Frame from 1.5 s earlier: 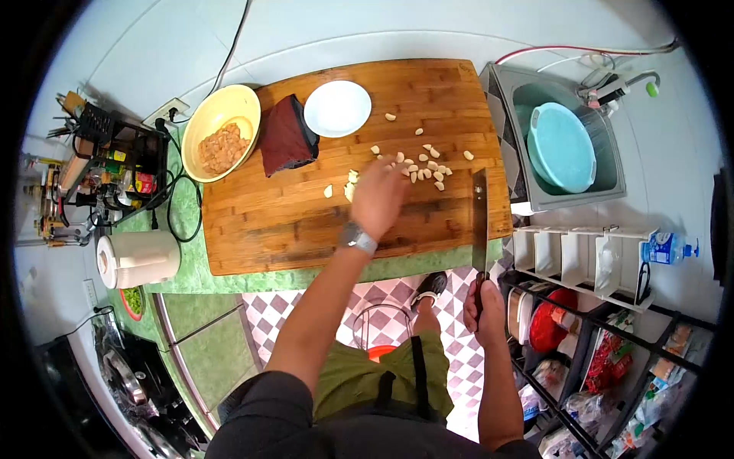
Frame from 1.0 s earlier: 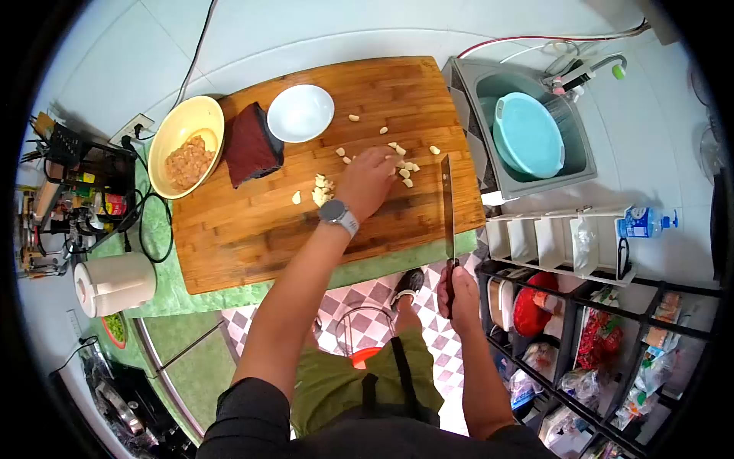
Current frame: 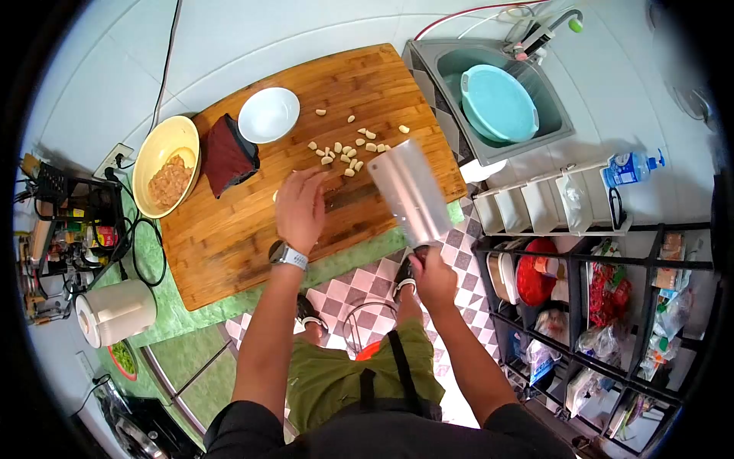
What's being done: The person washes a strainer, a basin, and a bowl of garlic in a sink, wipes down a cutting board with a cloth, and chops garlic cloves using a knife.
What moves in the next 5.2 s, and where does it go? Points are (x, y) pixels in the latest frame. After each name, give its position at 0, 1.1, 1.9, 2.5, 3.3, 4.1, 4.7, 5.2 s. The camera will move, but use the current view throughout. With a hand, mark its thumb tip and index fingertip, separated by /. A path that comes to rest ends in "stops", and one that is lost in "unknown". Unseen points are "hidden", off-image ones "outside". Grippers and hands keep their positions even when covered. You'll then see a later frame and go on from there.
steel cleaver with dark handle: (411, 197) (330, 229) (443, 215) (387, 209) (420, 191) (427, 191) (397, 201) (432, 199)
handful of peeled garlic cloves: (351, 164) (351, 164) (383, 187) stops
left hand: (320, 191)/(324, 178) (262, 264)/(262, 248) (383, 195)/(385, 186) (280, 232)/(274, 213) (350, 209)/(351, 193) (371, 181)/(376, 170) (296, 242)/(302, 229) (300, 255)/(305, 241)
right hand: (412, 258)/(425, 256) (352, 283)/(349, 298) (449, 261)/(439, 273) (398, 259)/(411, 255) (447, 234)/(434, 253) (441, 244)/(435, 254) (406, 256)/(419, 256) (444, 241)/(430, 256)

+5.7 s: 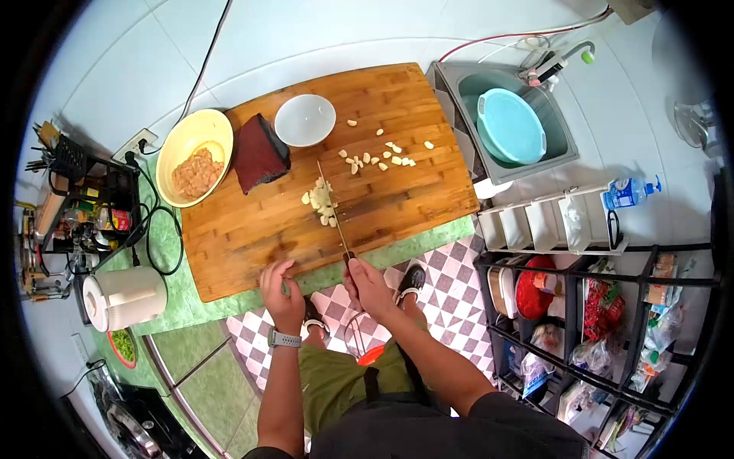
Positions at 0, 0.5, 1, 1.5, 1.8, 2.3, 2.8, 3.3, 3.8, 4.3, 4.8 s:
steel cleaver with dark handle: (334, 212) (474, 199) (446, 200) (421, 181) (442, 197) (428, 189) (426, 192) (409, 202) (445, 199) (381, 211) (433, 162)
handful of peeled garlic cloves: (397, 156) (400, 161) (408, 195) (403, 189) (403, 189) (403, 189) (403, 189) (403, 189) (403, 189) (361, 196) (362, 192)
left hand: (288, 276)/(291, 262) (403, 164)/(404, 149) (415, 201)/(419, 191) (397, 188)/(396, 165) (378, 205)/(384, 191) (330, 246)/(336, 233) (304, 256)/(307, 242) (276, 289)/(279, 276) (287, 290)/(291, 277) (280, 295)/(281, 282) (371, 244)/(383, 229)
right hand: (358, 260)/(351, 275) (479, 245)/(465, 257) (460, 247)/(451, 260) (444, 217)/(444, 233) (451, 244)/(450, 252) (429, 247)/(438, 244) (433, 249)/(437, 247) (414, 253)/(427, 252) (448, 241)/(437, 255) (398, 254)/(394, 268) (449, 200)/(449, 216)

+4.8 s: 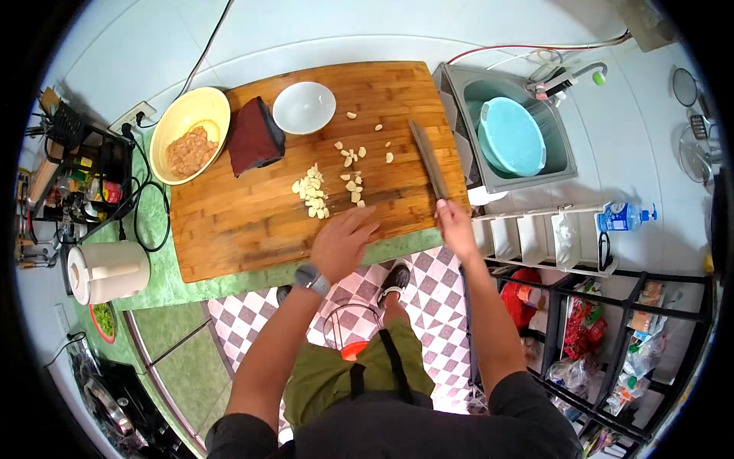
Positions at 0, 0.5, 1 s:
steel cleaver with dark handle: (429, 164) (416, 172) (425, 184)
left hand: (358, 240)/(371, 227) (340, 183)/(342, 169) (380, 179)/(392, 172)
right hand: (442, 203)/(439, 219) (435, 219)/(434, 231) (442, 225)/(437, 238)

